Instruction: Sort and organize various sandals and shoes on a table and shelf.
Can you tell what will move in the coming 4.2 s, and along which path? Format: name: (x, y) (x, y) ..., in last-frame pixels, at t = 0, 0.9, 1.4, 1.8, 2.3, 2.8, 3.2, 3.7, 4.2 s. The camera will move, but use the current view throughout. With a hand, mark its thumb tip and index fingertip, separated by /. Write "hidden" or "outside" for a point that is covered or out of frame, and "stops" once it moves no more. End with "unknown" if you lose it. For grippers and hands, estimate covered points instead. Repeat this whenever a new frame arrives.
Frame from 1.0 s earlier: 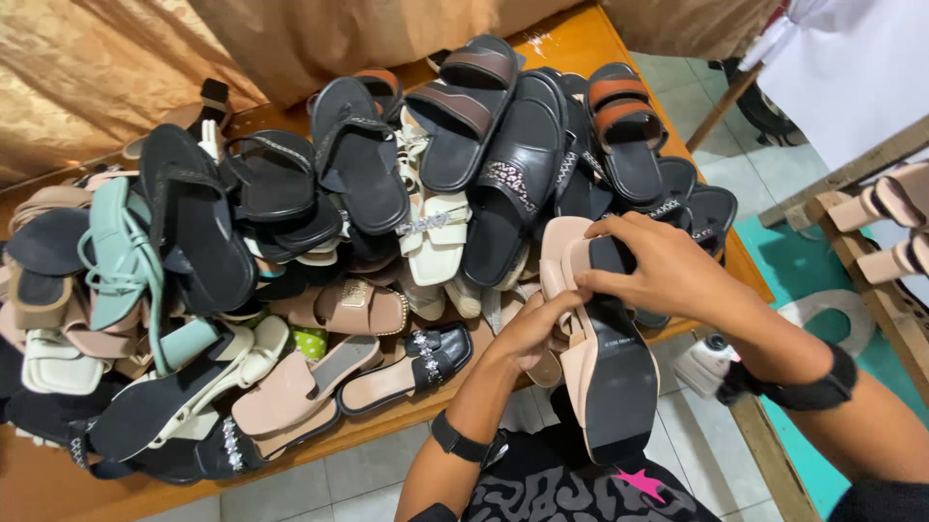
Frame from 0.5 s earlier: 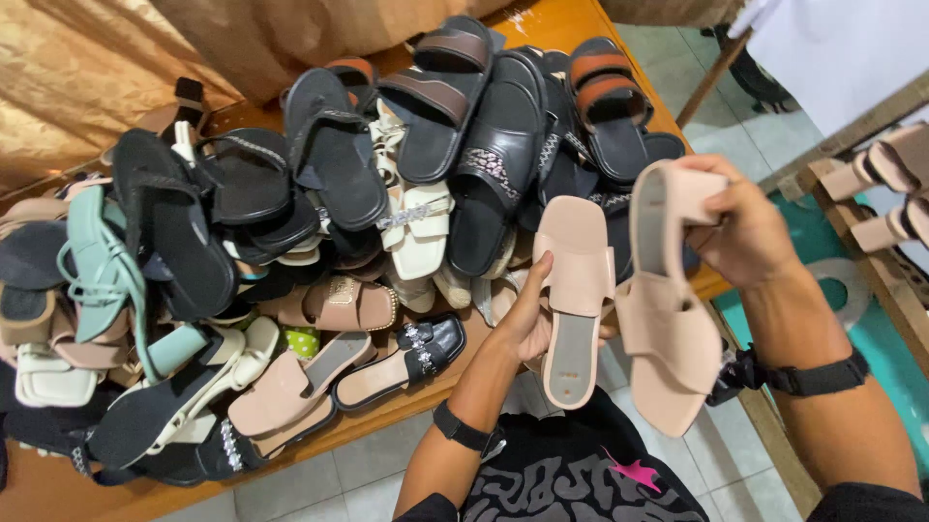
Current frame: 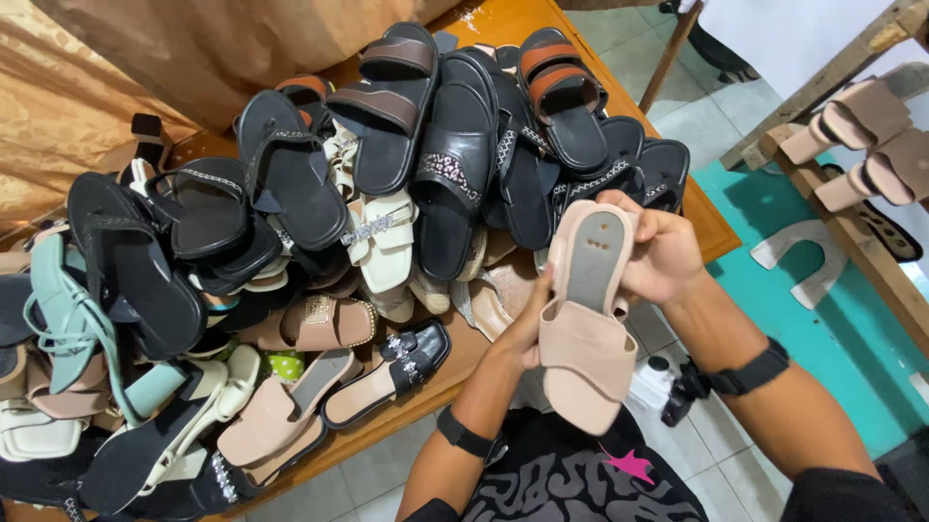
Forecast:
beige block-heel mule sandal: (588, 316) (646, 286) (764, 316) (841, 345) (905, 326) outside outside outside outside
beige block-heel mule sandal: (557, 276) (599, 247) (723, 260) (823, 297) (907, 275) outside outside outside outside
left hand: (552, 269)/(603, 298) (621, 270)/(642, 275) (715, 263)/(748, 271) (840, 341)/(834, 331) (904, 310)/(904, 310) outside outside/(922, 196) outside/(912, 180) outside
right hand: (648, 231)/(614, 211) (642, 306)/(673, 256) (787, 313)/(784, 302) (870, 344)/(869, 333) (913, 335)/(926, 326) outside outside outside outside

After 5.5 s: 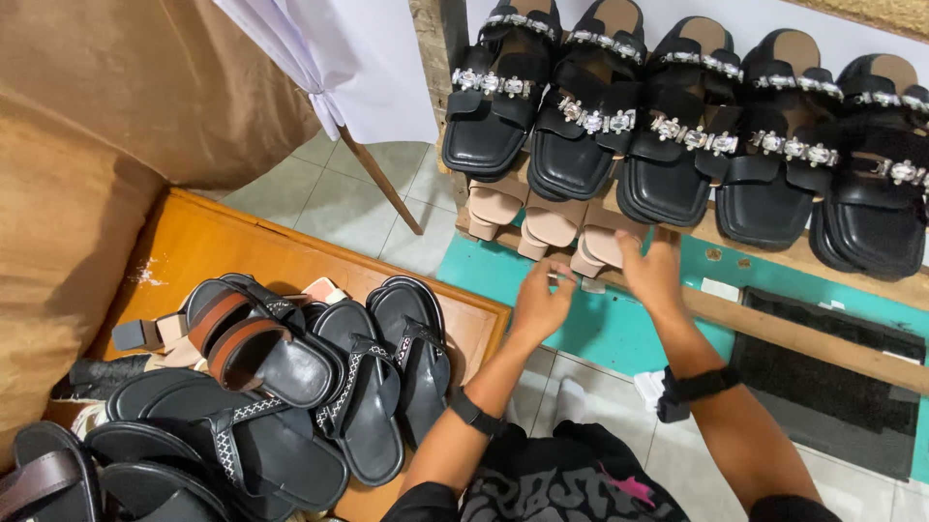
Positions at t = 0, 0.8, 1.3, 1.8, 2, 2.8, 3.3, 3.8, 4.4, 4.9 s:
left hand: (574, 280)/(564, 270) (550, 265)/(550, 221) (497, 339)/(478, 307) outside outside outside outside outside outside outside
right hand: (622, 239)/(641, 270) (597, 267)/(596, 232) (606, 293)/(608, 267) (427, 476)/(406, 472) outside outside outside outside outside outside

